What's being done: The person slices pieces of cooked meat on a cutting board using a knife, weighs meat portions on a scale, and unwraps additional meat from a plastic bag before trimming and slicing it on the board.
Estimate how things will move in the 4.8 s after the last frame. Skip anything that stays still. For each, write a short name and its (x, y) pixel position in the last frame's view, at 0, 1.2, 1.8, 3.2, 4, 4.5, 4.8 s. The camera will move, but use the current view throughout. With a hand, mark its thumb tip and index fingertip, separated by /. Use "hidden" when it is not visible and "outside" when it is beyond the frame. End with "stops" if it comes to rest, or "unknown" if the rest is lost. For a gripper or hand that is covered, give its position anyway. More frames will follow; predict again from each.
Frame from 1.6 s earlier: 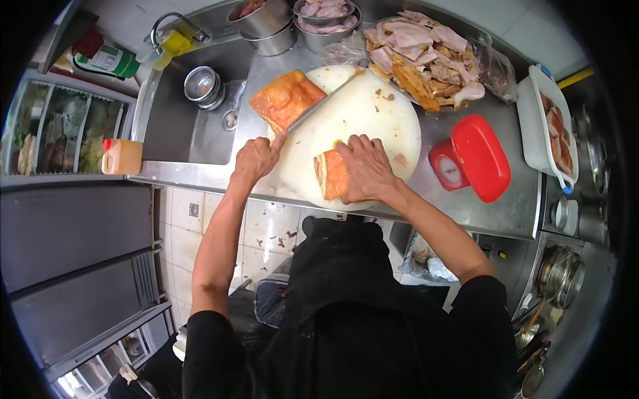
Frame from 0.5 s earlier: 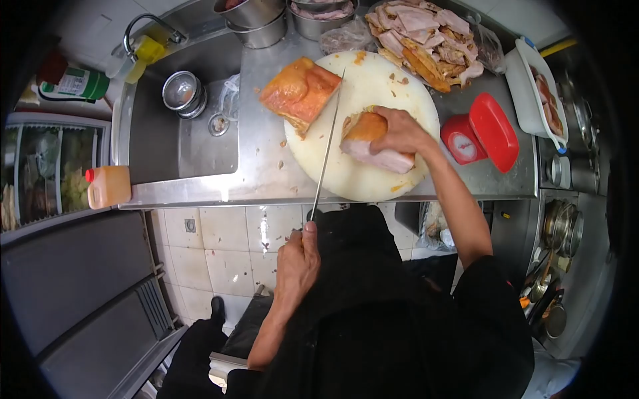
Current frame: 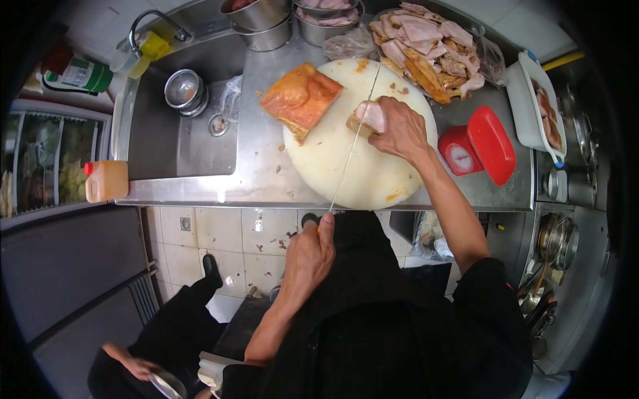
long kitchen knife: (349, 155) (361, 112) (342, 158) (280, 155) (287, 163) (305, 179) (320, 176)
block of cooked pork with orange skin: (371, 119) (371, 119) (369, 118) (387, 163) (371, 143) (357, 161) (368, 135)
thin pork trimming: hidden (353, 118) (353, 118) (429, 46) hidden hidden hidden
left hand: (328, 215)/(320, 239) (343, 157)/(333, 183) (327, 211)/(314, 232) (278, 224)/(291, 254) (276, 231)/(282, 262) (290, 245)/(296, 267) (302, 239)/(303, 257)
right hand: (381, 133)/(383, 111) (378, 130)/(377, 108) (375, 130)/(378, 108) (420, 61)/(429, 41) (365, 169)/(371, 123) (359, 181)/(355, 136) (363, 142)/(357, 117)

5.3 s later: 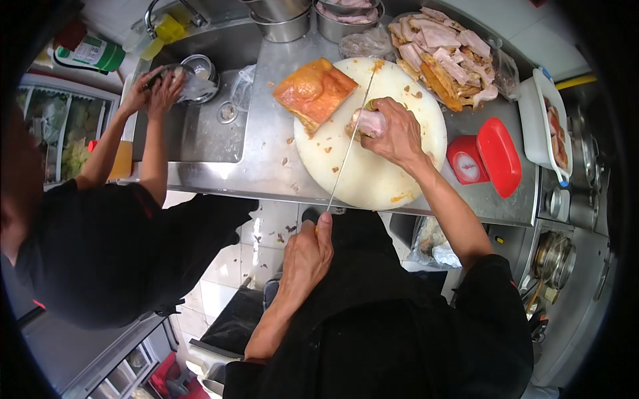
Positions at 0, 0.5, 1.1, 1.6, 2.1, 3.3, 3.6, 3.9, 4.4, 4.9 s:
long kitchen knife: (347, 152) (354, 125) (348, 138) (339, 165) (312, 131) (316, 152) (355, 171) (366, 179) (366, 178) (374, 165)
block of cooked pork with orange skin: (371, 124) (371, 123) (369, 121) (370, 119) (405, 130) (383, 137) (379, 157) stops
thin pink pork slice: hidden hidden (343, 116) (343, 116) (341, 133) hidden hidden hidden hidden hidden
left hand: (325, 215)/(317, 239) (336, 175)/(328, 202) (328, 191)/(319, 217) (321, 209)/(311, 234) (297, 194)/(300, 219) (299, 223)/(305, 253) (322, 237)/(314, 260) (333, 236)/(316, 260) (335, 235)/(316, 258) (345, 214)/(325, 235)
right hand: (369, 135)/(373, 108) (368, 135)/(371, 108) (367, 135)/(371, 106) (368, 128)/(374, 105) (348, 140)/(342, 122) (383, 161)/(396, 123) (392, 175)/(413, 142) (400, 166)/(411, 143) (398, 166)/(402, 141) (396, 163)/(401, 141)

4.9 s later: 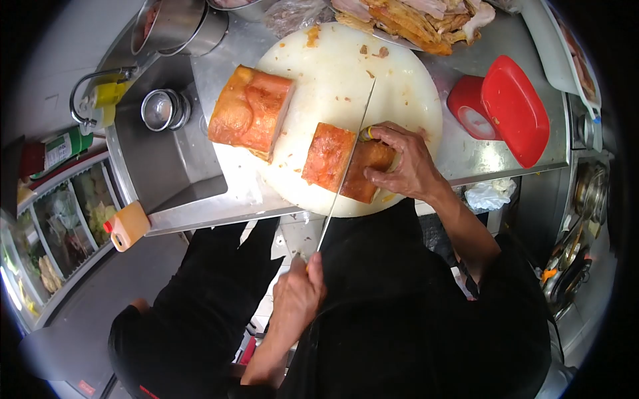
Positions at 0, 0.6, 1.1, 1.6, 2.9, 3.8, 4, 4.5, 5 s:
long kitchen knife: (344, 175) (349, 157) (349, 144) (342, 157) (303, 181) (321, 212) (312, 201) (298, 197) (293, 208)
block of cooked pork with orange skin: (348, 163) (350, 169) (350, 169) (350, 169) (363, 156) (358, 168) (349, 178) (364, 141) (403, 137)
left hand: (317, 253)/(307, 271) (331, 218)/(322, 236) (331, 213)/(326, 230) (329, 226)/(323, 242) (287, 246)/(292, 258) (305, 278)/(312, 285) (301, 274)/(310, 278) (294, 273)/(307, 280) (287, 278)/(297, 290)
right hand: (369, 170)/(369, 137) (293, 81)/(290, 48) (300, 80)/(299, 48) (290, 111)/(286, 72) (353, 180)/(354, 134) (351, 166)/(370, 132) (346, 194)/(355, 149) (362, 174)/(371, 111) (402, 155)/(399, 101)

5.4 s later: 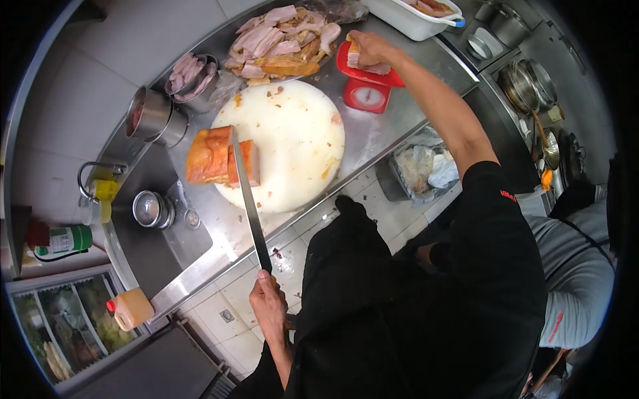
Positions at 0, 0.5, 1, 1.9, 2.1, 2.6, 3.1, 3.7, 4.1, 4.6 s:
long kitchen knife: (249, 202) (250, 211) (252, 204) (263, 179) (267, 175) (277, 176) (273, 159) (278, 162) (282, 174) (282, 198)
block of cooked pork with orange skin: (365, 58) (369, 61) (370, 61) (283, 156) stops
left hand: (259, 270)/(276, 291) (262, 279)/(279, 298) (262, 272)/(279, 291) (273, 240)/(291, 260) (278, 233)/(294, 255) (291, 232)/(302, 257) (288, 209)/(296, 233) (289, 206)/(300, 230) (292, 214)/(303, 239) (288, 250)/(294, 275)
right hand: (363, 65)/(349, 36) (364, 69)/(353, 35) (368, 70)/(359, 38) (281, 150)/(273, 129) (277, 153)/(272, 134) (277, 152)/(274, 133) (277, 152)/(274, 134) (277, 151)/(274, 136) (276, 149)/(268, 133) (271, 156)/(268, 154)

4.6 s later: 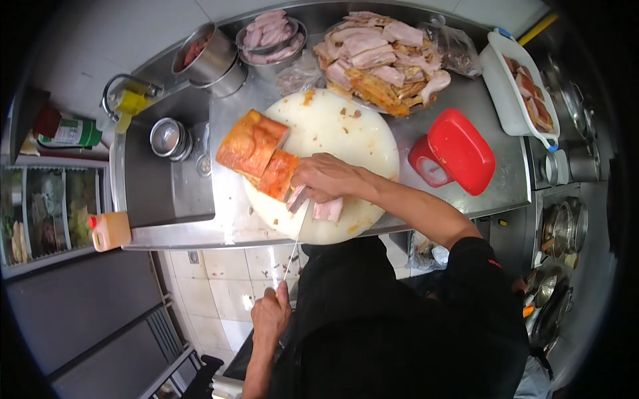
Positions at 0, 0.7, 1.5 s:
narrow pink pork strip: (298, 197) outside (359, 28)
right hand: (313, 188)/(311, 184) outside (357, 112)/(329, 94)

